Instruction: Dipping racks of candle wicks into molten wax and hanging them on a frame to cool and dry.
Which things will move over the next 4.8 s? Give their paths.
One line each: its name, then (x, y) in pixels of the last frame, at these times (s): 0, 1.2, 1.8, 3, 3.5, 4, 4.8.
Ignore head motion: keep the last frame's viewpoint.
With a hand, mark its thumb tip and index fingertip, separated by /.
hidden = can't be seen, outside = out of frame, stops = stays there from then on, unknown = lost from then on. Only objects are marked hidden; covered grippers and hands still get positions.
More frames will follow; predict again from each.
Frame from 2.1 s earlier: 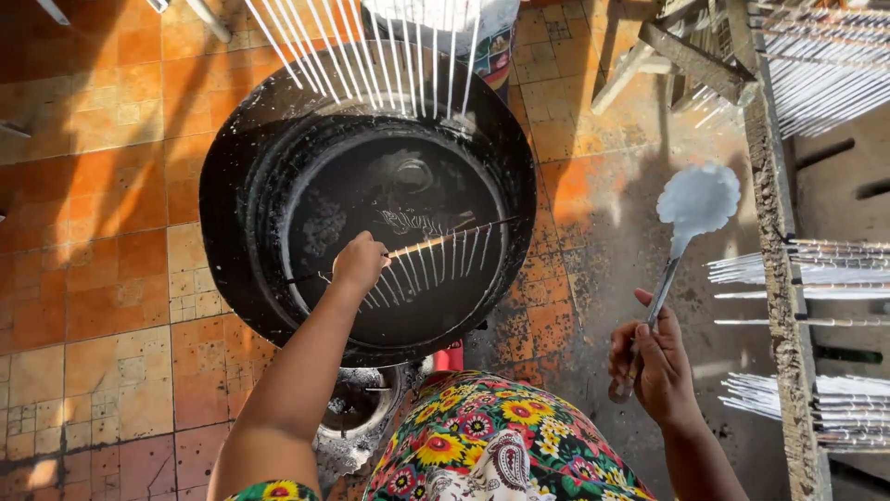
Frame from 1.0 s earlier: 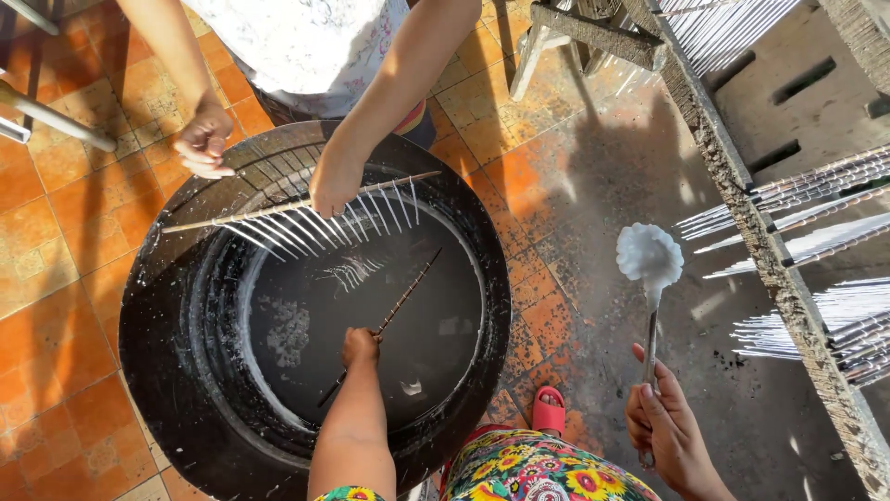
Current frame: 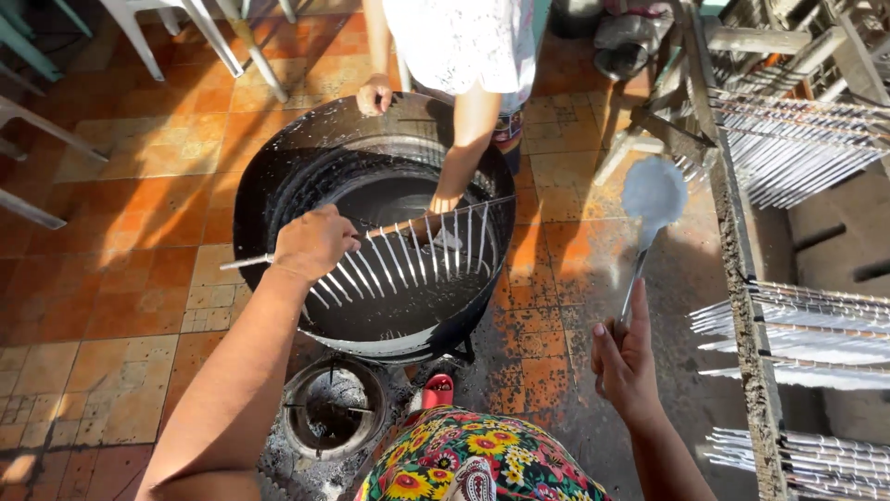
wax-coated metal spoon: (641, 257) (530, 84) (491, 89) (582, 295) (588, 311) (595, 322) (587, 291)
wooden rod with hanging candle wicks: (375, 232) (323, 214) (320, 216) (406, 253) (404, 259) (401, 272) (366, 206)
left hand: (360, 242)/(356, 240) (304, 226)/(307, 216) (310, 225)/(312, 215) (385, 260)/(383, 262) (400, 263)/(399, 266) (398, 274)/(398, 277) (365, 208)/(361, 209)
right hand: (603, 330)/(639, 281) (479, 192)/(469, 181) (456, 201)/(445, 193) (551, 372)/(595, 318) (546, 373)/(580, 339) (545, 383)/(589, 350) (579, 351)/(568, 321)

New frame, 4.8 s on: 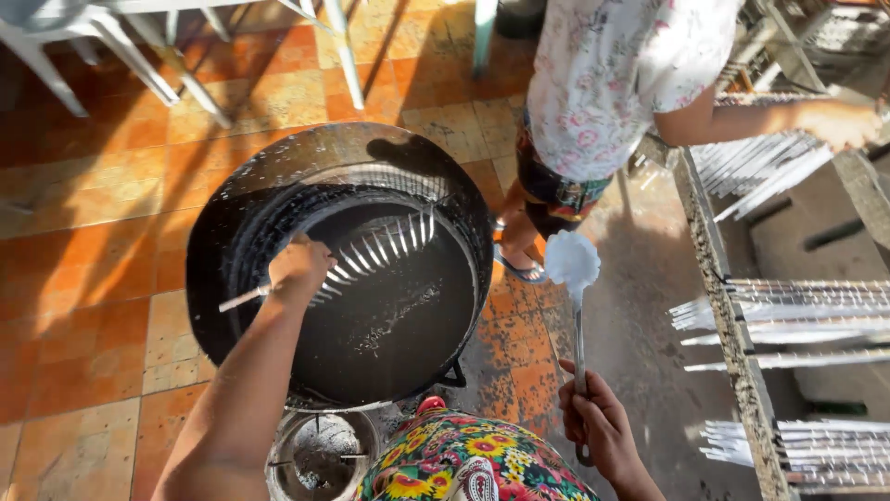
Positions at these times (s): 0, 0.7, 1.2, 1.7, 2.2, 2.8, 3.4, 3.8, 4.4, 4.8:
wax-coated metal spoon: (577, 327) (551, 238) (518, 111) (499, 104) (496, 105) (501, 120) (553, 251) (570, 317) (596, 363) (593, 369)
wooden rod with hanging candle wicks: (334, 255) (284, 217) (291, 237) (281, 241) (293, 248) (321, 248) (363, 289) (383, 290) (384, 307) (386, 308)
left hand: (333, 257)/(328, 258) (268, 237)/(256, 226) (258, 257)/(254, 248) (250, 256)/(234, 227) (107, 275)/(95, 260) (278, 266)/(280, 263) (337, 303)/(334, 304) (361, 293)/(357, 298) (378, 311)/(375, 312) (380, 311)/(377, 316)
right hand: (578, 392)/(562, 360) (556, 289)/(530, 294) (521, 147)/(514, 199) (496, 144)/(509, 188) (494, 142)/(508, 182) (501, 160)/(505, 201) (547, 356)/(571, 297) (555, 402)/(567, 358) (558, 428)/(587, 393) (558, 434)/(585, 399)

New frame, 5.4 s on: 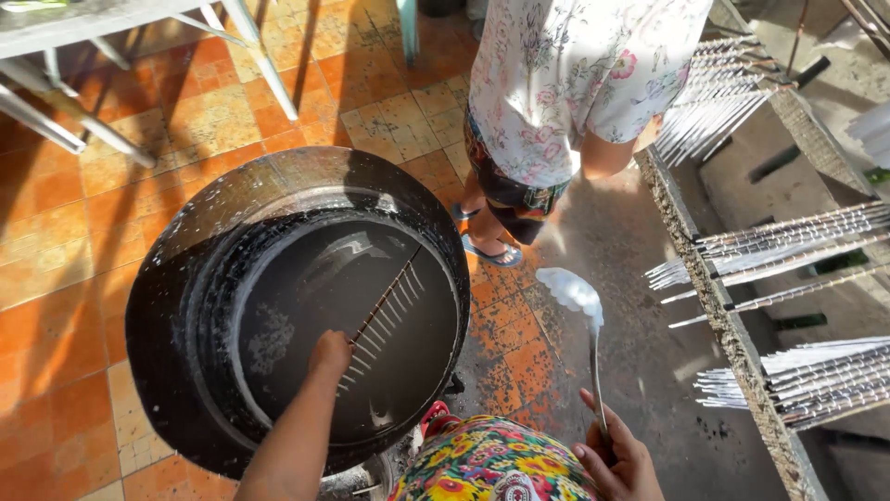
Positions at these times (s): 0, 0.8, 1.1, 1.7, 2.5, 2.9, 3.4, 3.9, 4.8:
wax-coated metal spoon: (594, 351) (587, 312) (585, 308) (593, 315) (606, 336) (617, 350) (623, 334) (721, 245) (683, 285)
wooden rod with hanging candle wicks: (362, 328) (269, 290) (267, 315) (265, 277) (359, 334) (370, 351) (351, 339) (280, 322) (261, 343)
left hand: (355, 346)/(349, 345) (250, 322)/(230, 323) (239, 351)/(234, 351) (246, 308)/(235, 305) (348, 350)/(346, 349) (364, 366)/(359, 363) (330, 363)/(323, 368) (252, 352)/(242, 351) (217, 389)/(208, 383)
right hand: (577, 445)/(586, 392) (584, 409)/(583, 379) (585, 405)/(580, 364) (593, 422)/(595, 363) (586, 446)/(602, 388) (592, 454)/(612, 400) (605, 434)/(612, 383) (661, 359)/(666, 312) (640, 389)/(680, 325)

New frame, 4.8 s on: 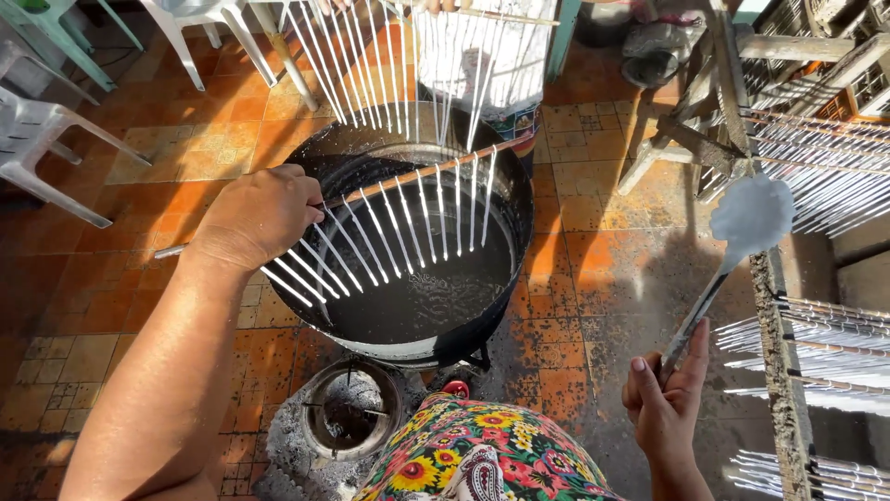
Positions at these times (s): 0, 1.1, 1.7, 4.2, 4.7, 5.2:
wax-coated metal spoon: (719, 278) (662, 63) (646, 39) (728, 11) (737, 5) (733, 20)
wooden rod with hanging candle wicks: (355, 196) (353, 172) (338, 172) (390, 146) stops
left hand: (317, 211)/(312, 208) (288, 181)/(291, 186) (286, 195)/(285, 160) unknown
right hand: (643, 363)/(704, 318) (631, 138)/(603, 109) (614, 122)/(577, 125) (672, 103)/(631, 111) (681, 99)/(642, 107) (686, 106)/(646, 112)

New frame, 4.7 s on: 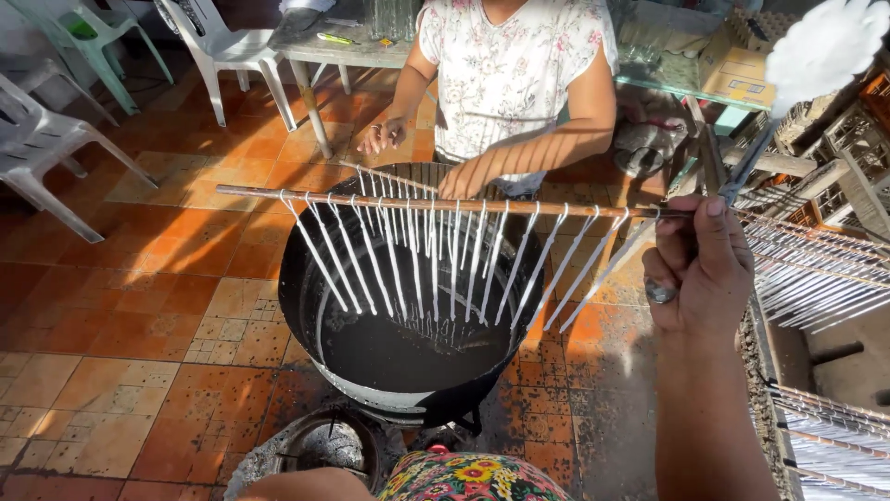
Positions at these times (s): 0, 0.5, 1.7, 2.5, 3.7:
wax-coated metal spoon: (762, 139) (758, 149) (768, 174) (739, 316) (702, 414)
wooden rod with hanging candle wicks: (452, 205) (450, 208) (482, 233) (394, 247) (419, 342)
right hand: (713, 204)/(677, 206) (716, 210)/(680, 209) (741, 227)/(710, 230) (703, 408)/(710, 353) (638, 482)/(672, 452)

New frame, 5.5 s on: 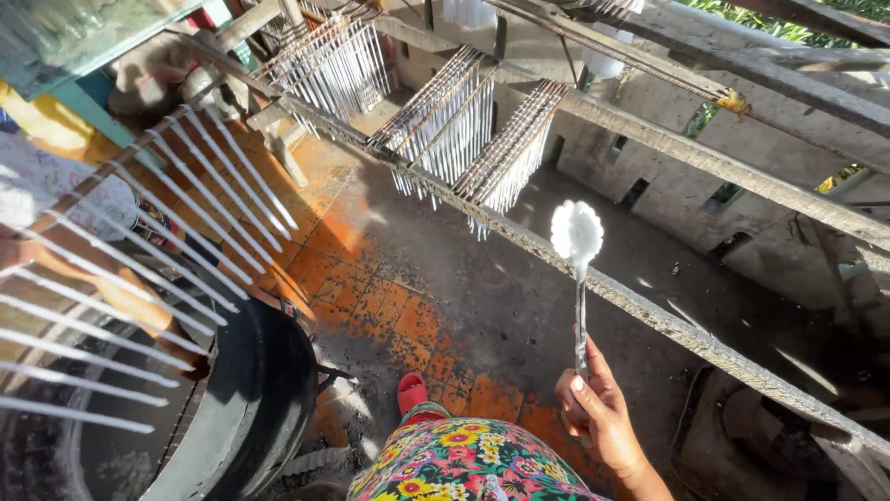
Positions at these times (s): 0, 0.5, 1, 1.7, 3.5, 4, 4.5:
wax-coated metal spoon: (580, 295) (634, 277) (677, 193) (672, 173) hidden hidden (507, 186)
wooden rod with hanging candle wicks: hidden (336, 36) outside (465, 33) (480, 134) (477, 121) (477, 121)
right hand: (573, 378)/(576, 328) (613, 350)/(624, 310) (648, 252)/(664, 223) (647, 222)/(661, 201) unknown

